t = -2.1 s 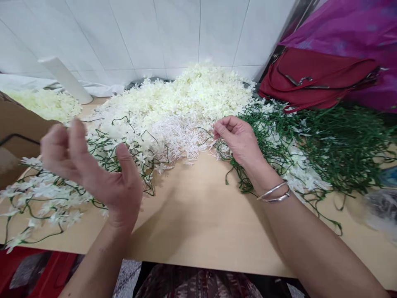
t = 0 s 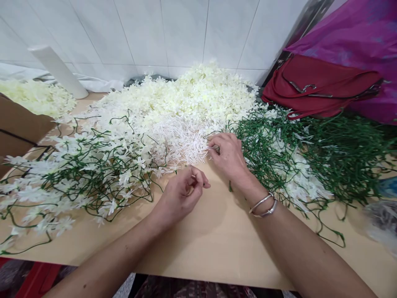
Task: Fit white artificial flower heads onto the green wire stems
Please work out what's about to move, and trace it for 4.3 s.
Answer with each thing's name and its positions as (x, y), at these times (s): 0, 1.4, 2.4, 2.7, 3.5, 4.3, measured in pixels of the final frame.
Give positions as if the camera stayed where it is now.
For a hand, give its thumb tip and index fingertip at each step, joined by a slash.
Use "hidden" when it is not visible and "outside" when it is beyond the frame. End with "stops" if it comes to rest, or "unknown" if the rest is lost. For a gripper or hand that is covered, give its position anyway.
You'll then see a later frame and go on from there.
forked green wire stem: hidden (197, 201) (197, 201) (197, 201) (197, 201) (212, 187)
white flower head: hidden (191, 162) (187, 154) (187, 152) (194, 150) (206, 144)
left hand: (202, 184)/(201, 184) (188, 161)/(189, 159) (184, 159)/(182, 157) (184, 156)/(180, 156) (183, 160)/(180, 154) (207, 185)/(208, 191)
right hand: (211, 148)/(207, 150) (201, 148)/(200, 147) (188, 160)/(190, 148) (187, 156)/(189, 147) (194, 148)/(196, 146) (205, 139)/(208, 140)

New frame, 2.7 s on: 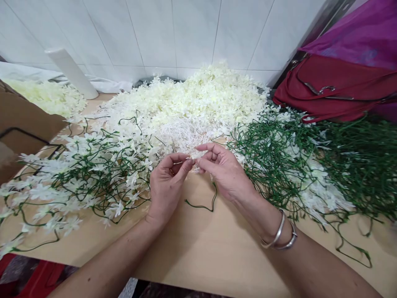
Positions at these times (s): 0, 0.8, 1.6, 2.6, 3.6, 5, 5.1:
forked green wire stem: (205, 207) (205, 207) (220, 193) (186, 191) (188, 198) (191, 201) (191, 202)
white flower head: (195, 155) (203, 153) (215, 147) (201, 163) (198, 168) stops
left hand: (193, 160)/(188, 159) (192, 163)/(188, 157) (215, 190)/(216, 196) (193, 161)/(198, 165) (196, 164)/(195, 175) (200, 169)/(199, 178) (200, 168)/(200, 176)
right hand: (196, 160)/(197, 150) (203, 151)/(205, 149) (214, 142)/(217, 142) (199, 164)/(203, 164) (193, 168)/(201, 168) (198, 170)/(205, 169) (199, 169)/(205, 168)

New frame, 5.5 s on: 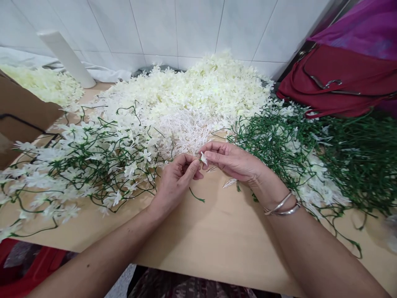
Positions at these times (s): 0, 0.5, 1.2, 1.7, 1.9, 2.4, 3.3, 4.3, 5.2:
forked green wire stem: (193, 195) (192, 196) (189, 208) (189, 207) (191, 178) (196, 196) (185, 209) stops
white flower head: (203, 158) (202, 161) (200, 174) (202, 174) (202, 174) (210, 192) (210, 187) stops
white flower head: hidden hidden hidden hidden hidden hidden hidden (200, 136) (208, 145)
left hand: (200, 160)/(199, 167) (201, 161)/(201, 167) (197, 164)/(203, 153) (201, 214)/(201, 203) (200, 211)/(196, 215) (209, 231)/(205, 234) (176, 127)/(180, 132) (197, 137)/(197, 138) (200, 151)/(204, 146)
right hand: (204, 154)/(201, 155) (199, 159)/(202, 162) (217, 166)/(214, 168) (219, 139)/(222, 140) (220, 138)/(221, 139) (235, 129)/(235, 130) (232, 130)/(229, 134) (208, 142)/(206, 140) (209, 149)/(213, 141)

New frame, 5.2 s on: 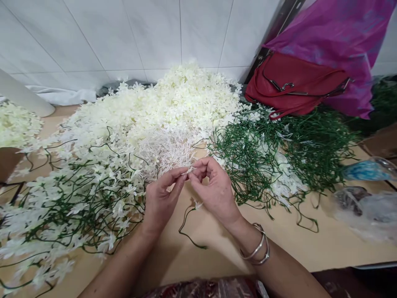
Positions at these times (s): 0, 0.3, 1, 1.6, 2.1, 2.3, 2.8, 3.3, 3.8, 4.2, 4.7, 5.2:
forked green wire stem: (181, 231) (181, 231) (181, 231) (192, 216) (189, 194) (185, 196) (188, 196) (186, 203) (187, 205) stops
white flower head: (198, 205) (198, 205) (198, 205) (198, 205) (205, 191) (199, 187) (199, 191) (200, 202) (204, 202) (204, 201) (203, 206) (206, 206)
white flower head: (190, 171) (191, 173) (199, 167) (212, 158) (201, 171) (195, 176) (192, 179) (190, 181) (188, 184) (188, 186) (189, 183) (191, 181)
left hand: (184, 177)/(187, 171) (182, 178)/(188, 174) (178, 184)/(175, 172) (197, 243)/(199, 252) (180, 184)/(182, 184) (179, 184)/(186, 182) (185, 186)/(188, 182) (184, 186)/(186, 183) (186, 186)/(188, 190) (187, 187)/(189, 190) (188, 186)/(188, 188) (189, 187)/(189, 185)
right hand: (191, 175)/(194, 167) (190, 173)/(188, 167) (200, 165)/(202, 169) (210, 157)/(212, 154) (200, 170)/(201, 169) (195, 176)/(196, 174) (192, 179)/(194, 176) (189, 183)/(191, 182) (186, 185)/(191, 184) (184, 186)/(191, 186) (190, 182)/(190, 178) (189, 185)/(193, 184)

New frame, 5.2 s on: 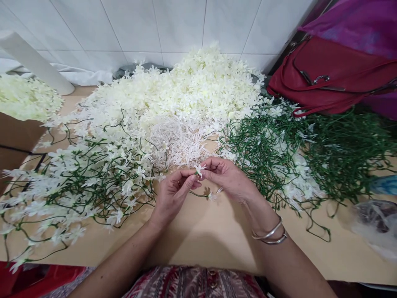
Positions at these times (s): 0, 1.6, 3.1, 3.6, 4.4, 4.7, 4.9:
white flower head: hidden hidden hidden hidden (221, 158) (204, 168) (198, 174)
left hand: (197, 175)/(196, 174) (170, 172)/(162, 154) (197, 175)/(197, 175) (204, 183)/(205, 183) (197, 178)/(200, 174) (200, 179)/(201, 169) (198, 176)/(200, 172)
right hand: (197, 173)/(202, 173) (214, 140)/(211, 143) (204, 174)/(201, 173) (246, 152)/(236, 151) (224, 157)/(219, 158) (205, 169)/(208, 166) (201, 172)/(202, 171)

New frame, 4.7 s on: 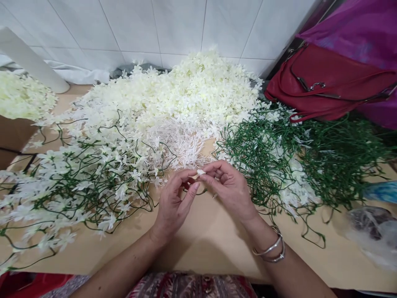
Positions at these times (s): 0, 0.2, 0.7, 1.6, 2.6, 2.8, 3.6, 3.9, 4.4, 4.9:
white flower head: (200, 173) (194, 179) (196, 181) (195, 178) (187, 178) (189, 177) (191, 179) (190, 179) (191, 176) (192, 174)
left hand: (196, 184)/(198, 173) (194, 181)/(196, 177) (194, 181)/(194, 179) (192, 181)/(189, 171) (189, 179)/(186, 176) (189, 179)/(185, 179) (191, 182)/(187, 172) (191, 183)/(189, 172) (191, 180)/(188, 172) (192, 181)/(186, 166)
right hand: (202, 174)/(205, 171) (198, 177)/(198, 176) (196, 181)/(197, 175) (199, 180)/(204, 176) (225, 153)/(222, 153) (224, 149)/(218, 151) (197, 172)/(197, 175) (193, 179)/(197, 180) (193, 179)/(194, 179) (195, 178)/(198, 178)

